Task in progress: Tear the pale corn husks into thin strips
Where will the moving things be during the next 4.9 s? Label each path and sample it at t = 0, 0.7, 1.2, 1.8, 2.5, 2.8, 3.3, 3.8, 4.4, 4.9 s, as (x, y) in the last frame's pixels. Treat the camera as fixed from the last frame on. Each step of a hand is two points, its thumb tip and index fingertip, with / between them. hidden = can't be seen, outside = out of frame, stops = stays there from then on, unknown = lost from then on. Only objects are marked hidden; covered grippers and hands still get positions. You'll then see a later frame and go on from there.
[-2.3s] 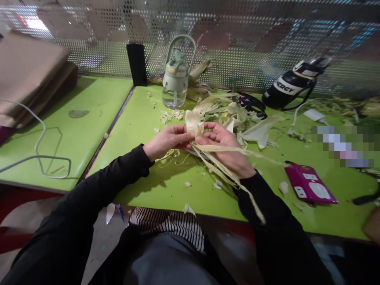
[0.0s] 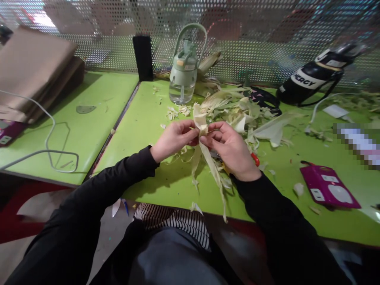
wide pale corn husk: (198, 131) (197, 130) (189, 118) (201, 125) (206, 135) (206, 137) (206, 132) (189, 121) (182, 115) (192, 126)
long forked corn husk strip: (213, 166) (232, 164) (213, 179) (187, 170) stops
left hand: (200, 131)/(204, 134) (193, 124)/(193, 128) (185, 115)/(188, 119) (200, 127)/(200, 133) (201, 138)/(196, 144) (200, 136)/(193, 144) (200, 135)/(196, 140) (184, 114)/(183, 116) (173, 106)/(174, 105) (191, 116)/(194, 122)
right hand: (198, 136)/(206, 130) (211, 130)/(217, 125) (188, 162)/(191, 158) (210, 132)/(211, 132) (207, 140)/(211, 142) (201, 137)/(206, 139) (202, 134)/(205, 135) (232, 122)/(234, 125) (252, 117)/(251, 109) (189, 143)/(195, 148)

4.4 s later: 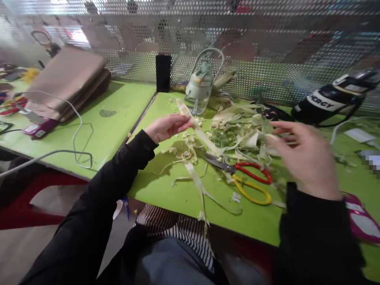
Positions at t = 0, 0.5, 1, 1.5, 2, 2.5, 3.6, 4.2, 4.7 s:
wide pale corn husk: (196, 127) (205, 137) (208, 145) (210, 149) (210, 149) (205, 151) (212, 155) (212, 156) (212, 151)
left hand: (188, 117)/(189, 117) (204, 129)/(208, 134) (209, 138)/(209, 140) (211, 144)/(207, 143) (208, 145)/(208, 146) (204, 135)/(203, 136) (212, 147)/(212, 150) (212, 151)/(211, 150) (216, 142)/(211, 144)
right hand: (265, 134)/(264, 127) (202, 153)/(206, 158) (214, 143)/(216, 148) (213, 148)/(213, 152) (214, 148)/(214, 152) (229, 144)/(226, 148) (217, 147)/(216, 151) (216, 145)/(217, 143) (216, 144)/(217, 149)

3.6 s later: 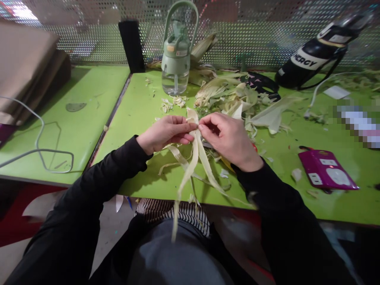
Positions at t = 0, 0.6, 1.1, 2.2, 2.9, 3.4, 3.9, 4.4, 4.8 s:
left hand: (196, 126)/(195, 129) (195, 130)/(194, 129) (198, 120)/(193, 123) (191, 116)/(187, 120) (186, 110)/(183, 115) (185, 111)/(183, 115) (194, 121)/(190, 122) (193, 124)/(190, 126) (195, 125)/(191, 130)
right hand: (200, 125)/(199, 129) (198, 122)/(199, 121) (198, 123)/(200, 127) (197, 121)/(198, 132) (191, 130)/(194, 133) (186, 129)/(191, 135) (186, 129)/(195, 134) (197, 126)/(197, 131) (198, 130)/(200, 134)

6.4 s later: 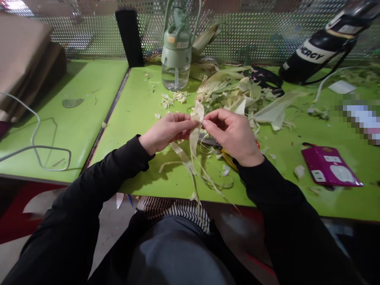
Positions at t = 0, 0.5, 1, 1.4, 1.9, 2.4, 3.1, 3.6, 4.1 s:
wide pale corn husk: (195, 131) (196, 132) (196, 133) (197, 135) (196, 133) (197, 134) (199, 132) (196, 127) (190, 122)
left hand: (198, 122)/(194, 127) (200, 122)/(195, 127) (200, 124)/(195, 128) (202, 125)/(196, 130) (201, 123)/(196, 128) (202, 125)/(196, 129) (202, 123)/(196, 127) (198, 117)/(192, 122) (189, 108)/(186, 110)
right hand: (201, 122)/(202, 125) (207, 119)/(206, 120) (206, 122)/(205, 125) (219, 108)/(217, 113) (206, 121)/(204, 124) (207, 120)/(207, 124) (236, 95)/(233, 107) (199, 125)/(199, 130) (185, 136)/(196, 139)

